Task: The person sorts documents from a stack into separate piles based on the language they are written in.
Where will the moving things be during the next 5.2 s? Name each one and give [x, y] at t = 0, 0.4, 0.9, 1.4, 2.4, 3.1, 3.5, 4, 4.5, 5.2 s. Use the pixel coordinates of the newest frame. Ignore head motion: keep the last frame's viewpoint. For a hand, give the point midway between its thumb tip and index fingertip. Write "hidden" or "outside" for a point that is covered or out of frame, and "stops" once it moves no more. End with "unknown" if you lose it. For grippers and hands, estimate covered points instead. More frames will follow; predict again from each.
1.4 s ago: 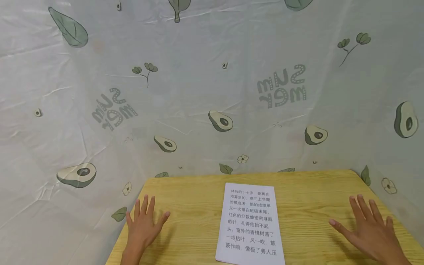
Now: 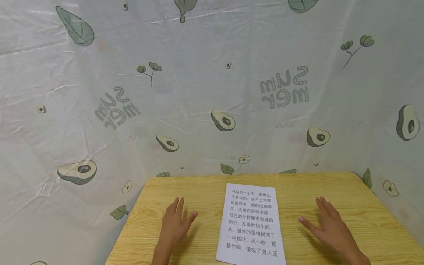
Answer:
white sheet with Chinese text: [251, 222] [251, 222] [251, 222] [251, 222] [247, 219] [240, 211] stops
stack of printed papers: [251, 223] [251, 223] [251, 223] [251, 223] [247, 219] [240, 210] [240, 208] [247, 207] stops
left hand: [194, 205] [203, 205] [215, 209] [226, 214] [226, 214] [221, 208] stops
right hand: [314, 206] [301, 208] [289, 211] [282, 217] [273, 213] [266, 204] stops

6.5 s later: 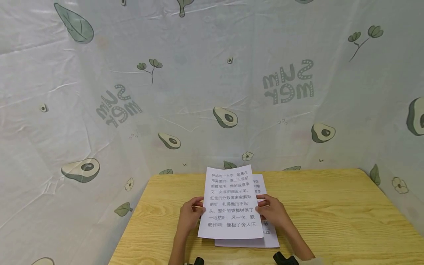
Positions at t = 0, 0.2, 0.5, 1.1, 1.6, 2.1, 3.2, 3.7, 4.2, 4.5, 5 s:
white sheet with Chinese text: [231, 202] [224, 202] [213, 203] [197, 206] [191, 206] [189, 208] stops
left hand: [208, 204] [202, 205] [192, 206] [177, 209] [171, 208] [169, 209] [175, 204] [203, 201] [220, 202] stops
right hand: [260, 203] [253, 203] [243, 203] [226, 206] [219, 207] [217, 209] [230, 202] [251, 202] [270, 203] [276, 204] [274, 206]

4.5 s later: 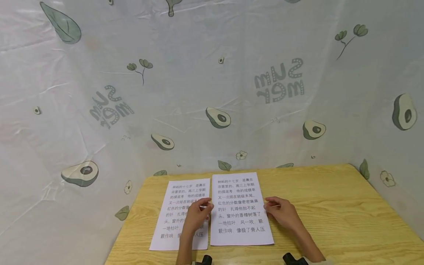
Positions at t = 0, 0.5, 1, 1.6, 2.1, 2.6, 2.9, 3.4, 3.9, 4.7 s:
white sheet with Chinese text: [238, 207] [238, 207] [238, 207] [239, 209] [239, 209] [239, 208] [239, 208] [240, 206] [239, 202] [244, 200]

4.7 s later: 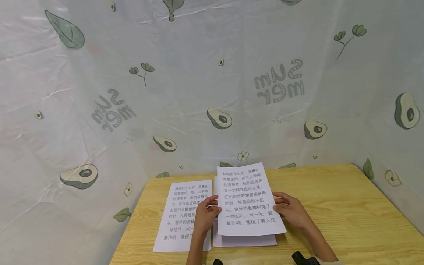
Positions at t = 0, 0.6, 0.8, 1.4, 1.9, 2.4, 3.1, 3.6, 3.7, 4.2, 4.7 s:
white sheet with Chinese text: [246, 199] [270, 201] [277, 202] [278, 202] [247, 201] [212, 205] [190, 209] [188, 212] stops
left hand: [224, 203] [247, 203] [253, 203] [255, 204] [224, 203] [191, 207] [170, 211] [168, 213] [168, 213] [166, 213] [174, 207]
right hand: [277, 200] [302, 202] [309, 203] [311, 203] [278, 202] [241, 204] [218, 210] [215, 213] [215, 213] [216, 212] [233, 206]

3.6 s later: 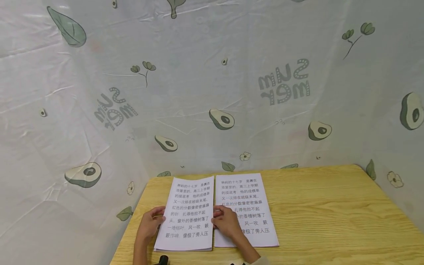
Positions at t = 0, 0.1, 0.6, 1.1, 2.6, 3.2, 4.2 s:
left hand: [169, 212] [169, 213] [167, 212] [175, 207] [220, 203] [222, 205] [223, 205]
right hand: [216, 214] [216, 214] [217, 213] [234, 207] [276, 206] [273, 208] [272, 208]

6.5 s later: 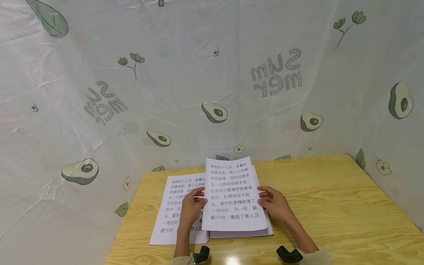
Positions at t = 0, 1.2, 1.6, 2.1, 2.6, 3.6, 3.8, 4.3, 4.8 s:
white sheet with Chinese text: [231, 194] [196, 202] [188, 205] [183, 206] stops
left hand: [210, 194] [176, 202] [168, 205] [162, 206] [163, 207] [175, 198] [188, 196] [214, 193] [213, 195]
right hand: [262, 195] [225, 202] [216, 204] [210, 206] [210, 206] [245, 197] [257, 195] [272, 194] [267, 197]

